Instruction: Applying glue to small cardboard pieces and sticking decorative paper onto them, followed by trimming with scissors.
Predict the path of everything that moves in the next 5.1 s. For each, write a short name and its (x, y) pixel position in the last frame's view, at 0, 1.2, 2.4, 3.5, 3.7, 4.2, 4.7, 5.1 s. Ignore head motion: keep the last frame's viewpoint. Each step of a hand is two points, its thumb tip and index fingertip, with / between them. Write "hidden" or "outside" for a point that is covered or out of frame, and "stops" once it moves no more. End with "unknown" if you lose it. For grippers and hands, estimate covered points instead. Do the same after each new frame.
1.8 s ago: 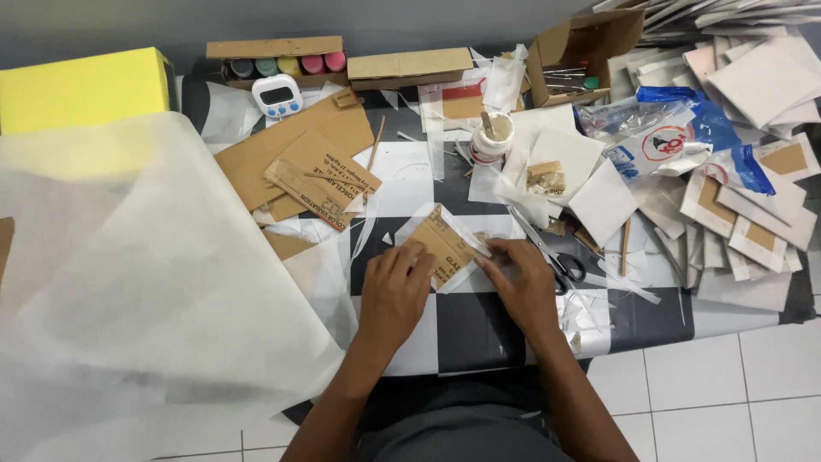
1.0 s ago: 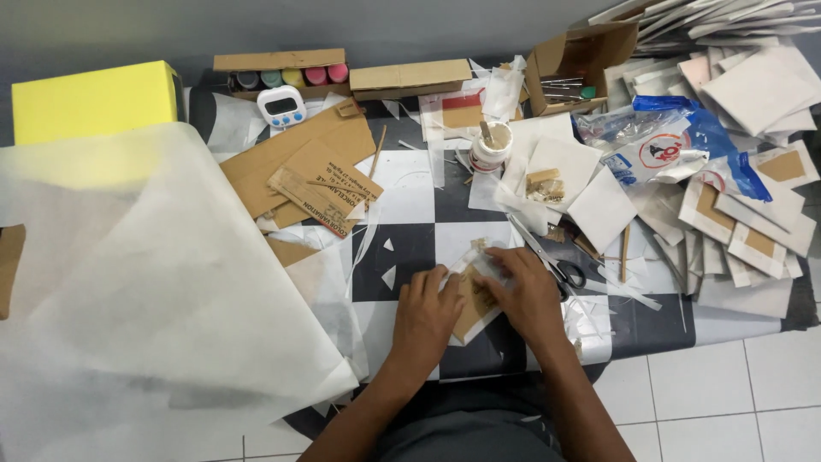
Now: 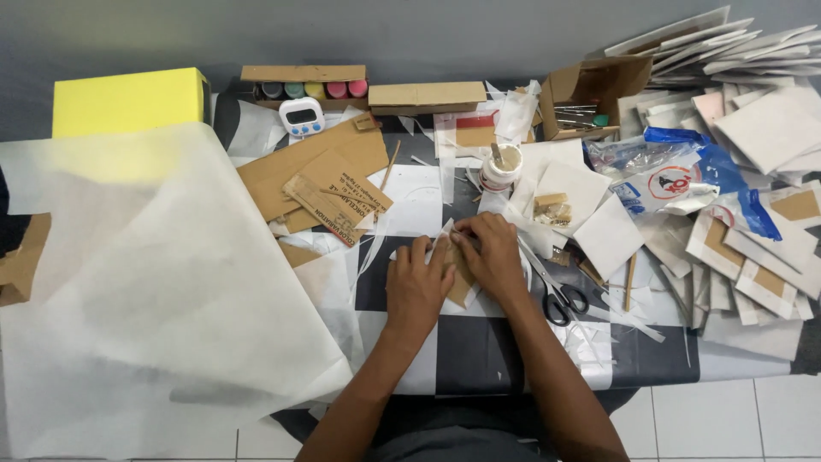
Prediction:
left hand: (453, 267)/(444, 241) (451, 264)/(441, 237) (436, 246)/(446, 236) (443, 250)/(449, 247) (443, 250)/(448, 250) (446, 251)/(459, 250) (444, 252)/(456, 246) (431, 246)/(444, 231)
right hand: (452, 235)/(455, 229) (459, 234)/(448, 225) (456, 259)/(456, 237) (473, 257)/(481, 241) (476, 259)/(477, 251) (481, 264)/(478, 252) (476, 263)/(465, 251) (471, 272)/(457, 257)

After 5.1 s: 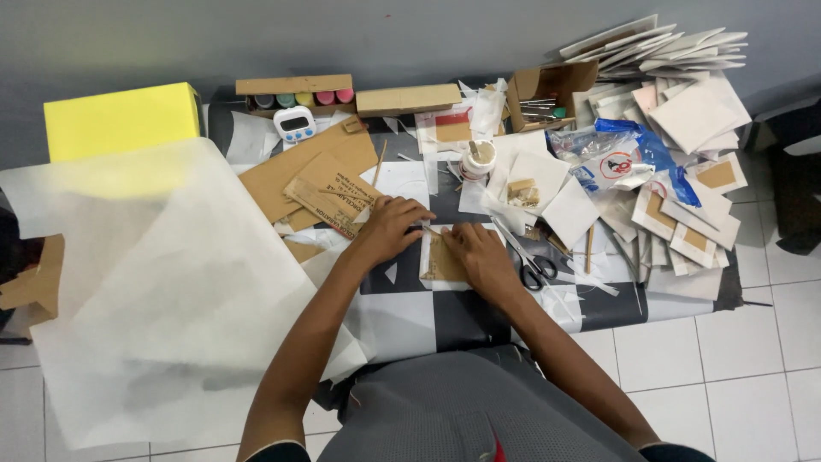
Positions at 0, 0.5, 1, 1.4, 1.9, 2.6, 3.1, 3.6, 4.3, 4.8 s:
right hand: (457, 251)/(444, 240) (453, 250)/(435, 234) (455, 249)/(436, 232) (455, 249)/(437, 233) (458, 244)/(446, 233) (455, 245)/(443, 234) (451, 249)/(441, 236) (447, 249)/(439, 240) (447, 248)/(439, 240) (527, 276)/(532, 260)

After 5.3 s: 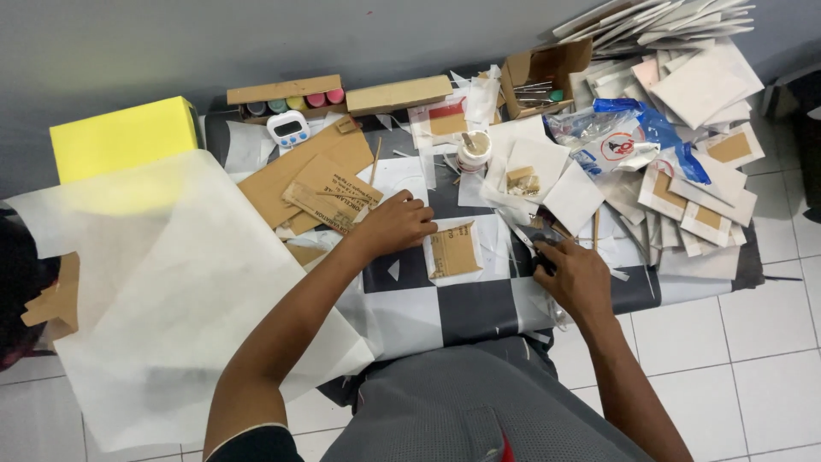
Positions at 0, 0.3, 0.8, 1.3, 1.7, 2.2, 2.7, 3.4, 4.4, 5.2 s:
small cardboard square with white paper backing: (453, 250) (454, 250) (453, 250) (454, 250) (453, 251) (453, 252) (453, 251) (449, 248) (446, 241) (442, 234)
black-handled scissors: (534, 249) (501, 265) (469, 250) (459, 246) (458, 245) (458, 246) (459, 246) (523, 249) (523, 254) (529, 262)
left hand: (423, 232)/(426, 229) (423, 230)/(427, 228) (423, 230)/(428, 229) (422, 232)/(428, 230) (424, 235)/(430, 231) (427, 230)/(430, 232) (428, 229)/(429, 231) (384, 234)/(389, 233) (423, 262)/(431, 251) (423, 248)/(424, 241)
right hand: (539, 267)/(540, 249) (518, 281)/(507, 260) (482, 271)/(474, 246) (471, 269)/(458, 243) (471, 262)/(460, 244) (471, 260)/(460, 246) (473, 261)/(461, 247) (528, 271)/(530, 248) (525, 262)/(528, 247) (469, 245)/(466, 245)

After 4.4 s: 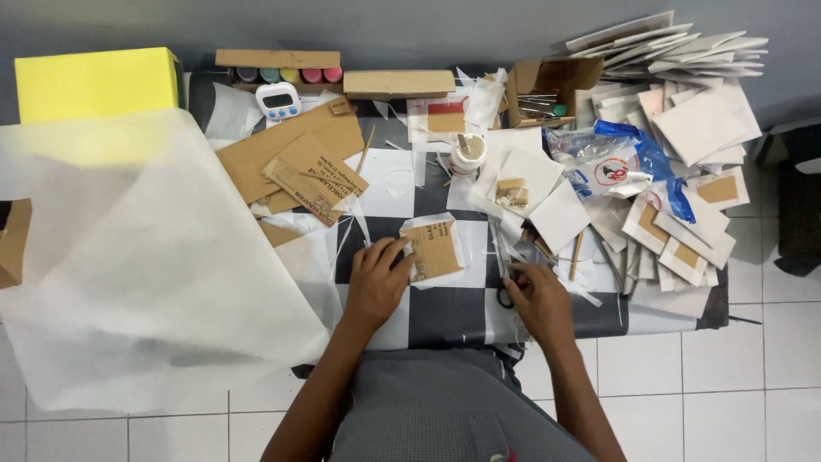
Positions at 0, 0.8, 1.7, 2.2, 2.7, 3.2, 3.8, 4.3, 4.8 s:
wooden glue stick: (463, 144) (463, 144) (463, 144) (463, 144) (468, 154) (475, 154) (477, 154) (482, 150) (503, 141)
left hand: (405, 266)/(415, 256) (407, 252)/(410, 245) (406, 249)/(408, 239) (400, 260)/(406, 244) (405, 269)/(405, 253) stops
right hand: (507, 283)/(512, 268) (454, 257)/(452, 256) (446, 258)/(442, 239) (463, 197)/(463, 178) (472, 154)/(466, 149) (482, 153)/(476, 150) (481, 155)/(475, 149) (487, 146)/(478, 140) (532, 143)/(532, 138)

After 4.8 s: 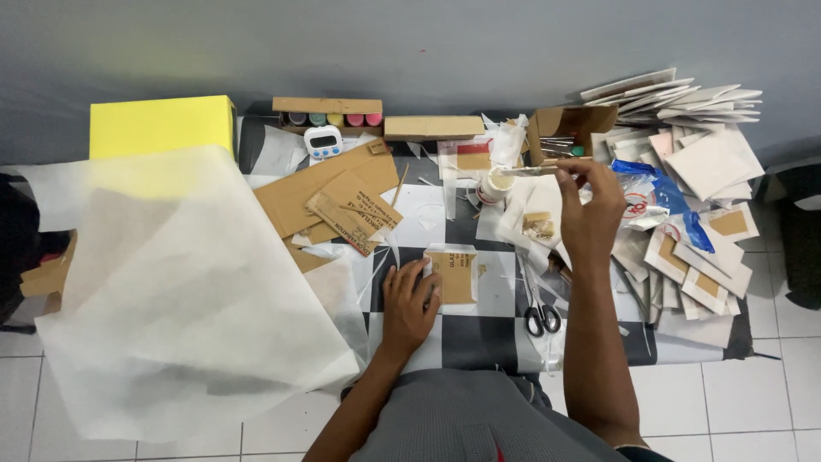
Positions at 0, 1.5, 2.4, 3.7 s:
wooden glue stick: (530, 169) (455, 263) (465, 263) (470, 264)
right hand: (558, 171)/(559, 165) (474, 276)/(475, 275) (485, 277)/(486, 276) (494, 276)/(494, 277)

